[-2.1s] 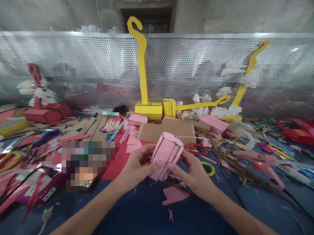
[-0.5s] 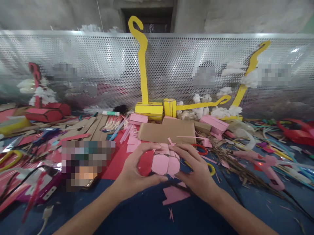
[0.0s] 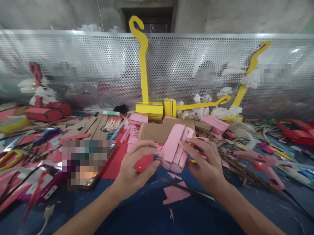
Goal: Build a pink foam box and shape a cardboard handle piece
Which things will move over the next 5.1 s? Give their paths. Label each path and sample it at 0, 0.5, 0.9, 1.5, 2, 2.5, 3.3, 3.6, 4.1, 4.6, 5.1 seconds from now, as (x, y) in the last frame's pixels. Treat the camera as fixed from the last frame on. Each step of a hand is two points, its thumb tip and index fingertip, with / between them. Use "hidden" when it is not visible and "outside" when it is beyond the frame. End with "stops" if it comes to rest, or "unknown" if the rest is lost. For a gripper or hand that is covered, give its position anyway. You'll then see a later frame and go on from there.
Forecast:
pink foam-covered cardboard box: (176, 148) (179, 144) (178, 144) (178, 144) (178, 143) (177, 144) (177, 144) (173, 150) (170, 158) (168, 162) (167, 162)
left hand: (155, 161)/(161, 155) (157, 158)/(160, 159) (157, 159)/(157, 157) (156, 157)/(158, 159) (154, 156)/(155, 160) (156, 160)/(161, 158) (153, 151)/(154, 157) (156, 155)/(157, 142) (163, 168)/(163, 148) (166, 176)/(166, 154) (162, 174)/(165, 153)
right hand: (188, 153)/(181, 143) (190, 152)/(178, 147) (190, 152)/(178, 146) (191, 151)/(178, 144) (192, 148)/(182, 140) (192, 150)/(181, 141) (192, 148)/(182, 140) (185, 151)/(180, 141) (176, 164)/(171, 148) (172, 167)/(168, 153) (169, 168)/(167, 154)

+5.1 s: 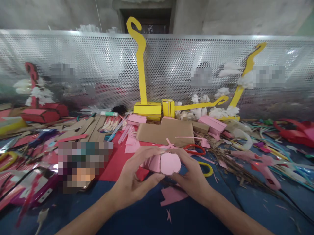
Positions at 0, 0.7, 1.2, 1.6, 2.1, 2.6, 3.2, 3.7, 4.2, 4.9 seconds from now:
pink foam-covered cardboard box: (164, 163) (163, 162) (162, 162) (163, 165) (161, 164) (162, 163) (162, 160) (164, 159) (163, 157) (163, 154)
left hand: (159, 175)/(161, 154) (158, 164)/(157, 147) (161, 164)/(159, 146) (161, 164)/(159, 147) (159, 165)/(159, 148) (161, 164)/(160, 146) (163, 162)/(163, 147) (165, 167)/(166, 151) (164, 167)/(164, 149) (164, 166)/(165, 152)
right hand: (166, 169)/(164, 155) (167, 168)/(167, 154) (167, 163)/(167, 150) (168, 164)/(166, 152) (167, 168)/(167, 157) (167, 165)/(167, 155) (167, 161)/(163, 154) (170, 158)/(164, 151) (167, 162)/(163, 156) (169, 159)/(163, 153)

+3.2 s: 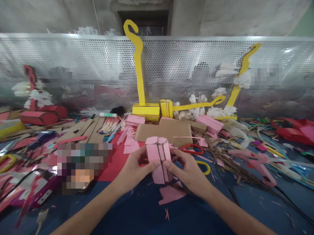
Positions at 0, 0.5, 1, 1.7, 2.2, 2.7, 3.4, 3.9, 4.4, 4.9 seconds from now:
pink foam-covered cardboard box: (159, 159) (162, 158) (160, 156) (161, 154) (150, 146) (152, 149) (152, 148) (154, 149) (150, 145) (149, 145)
left hand: (160, 161)/(161, 147) (163, 166)/(164, 151) (161, 166)/(162, 149) (161, 165)/(162, 152) (146, 144)/(152, 147) (151, 150)/(156, 151) (154, 154)/(156, 147) (157, 156)/(159, 151) (156, 153)/(157, 147) (160, 162)/(156, 148)
right hand: (164, 160)/(161, 153) (167, 157)/(162, 151) (165, 161)/(161, 156) (166, 158)/(160, 153) (170, 151)/(165, 149) (167, 161)/(164, 149) (169, 165)/(166, 156) (168, 166)/(168, 160) (179, 151)/(175, 159) (163, 163)/(165, 147)

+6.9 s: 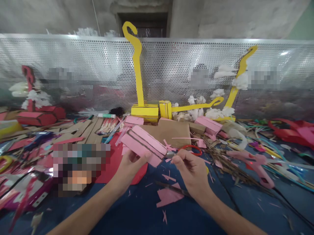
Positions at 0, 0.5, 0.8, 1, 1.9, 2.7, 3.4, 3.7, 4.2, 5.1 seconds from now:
pink foam-covered cardboard box: (144, 146) (146, 146) (149, 151) (148, 149) (148, 151) stops
left hand: (149, 152)/(148, 145) (152, 153)/(151, 146) (159, 164)/(158, 151) (157, 160)/(155, 148) (155, 160)/(156, 151) (155, 159)/(157, 151) (155, 159)/(157, 151) (155, 161)/(155, 149) (155, 158)/(156, 150) (155, 162)/(157, 152)
right hand: (175, 156)/(178, 168) (169, 156)/(171, 153) (161, 163)/(161, 150) (162, 162)/(161, 147) (159, 168)/(161, 151) (164, 164)/(161, 155) (163, 165)/(161, 154) (163, 166)/(161, 154) (163, 166)/(160, 152) (164, 165)/(160, 156)

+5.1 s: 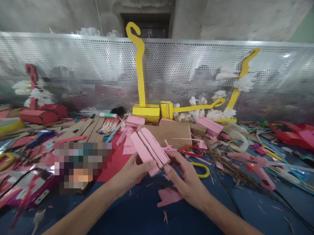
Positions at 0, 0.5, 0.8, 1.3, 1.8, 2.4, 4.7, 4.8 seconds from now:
pink foam-covered cardboard box: (150, 151) (151, 152) (151, 152) (150, 151) (150, 150) (149, 151) (165, 154) (165, 153)
left hand: (157, 162)/(159, 152) (156, 164)/(159, 152) (156, 163)/(160, 153) (156, 163)/(161, 155) (154, 156)/(157, 147) (158, 165)/(157, 150) unknown
right hand: (166, 165)/(162, 156) (168, 167)/(163, 155) (168, 166)/(162, 157) (169, 164)/(163, 153) (161, 169)/(159, 155) (158, 177)/(158, 159) (167, 165)/(169, 149) (168, 164)/(171, 145)

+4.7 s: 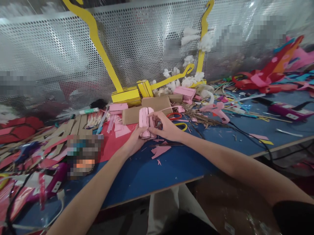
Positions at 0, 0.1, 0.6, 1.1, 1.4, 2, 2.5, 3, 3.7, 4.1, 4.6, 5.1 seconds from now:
pink foam-covered cardboard box: (146, 122) (147, 122) (152, 118) (153, 120) (153, 119) (155, 117) (155, 117) (155, 117) (155, 116) (155, 117) (154, 117) (153, 120)
right hand: (150, 129)/(149, 117) (150, 127)/(150, 114) (153, 118)/(152, 116) (154, 118)/(152, 114) (155, 117)/(153, 113) (158, 115)/(158, 112) (158, 115)/(158, 112) (158, 115)/(157, 112) (158, 114)/(158, 111) (158, 115)/(157, 112) (157, 115)/(156, 111) (155, 117)/(154, 114)

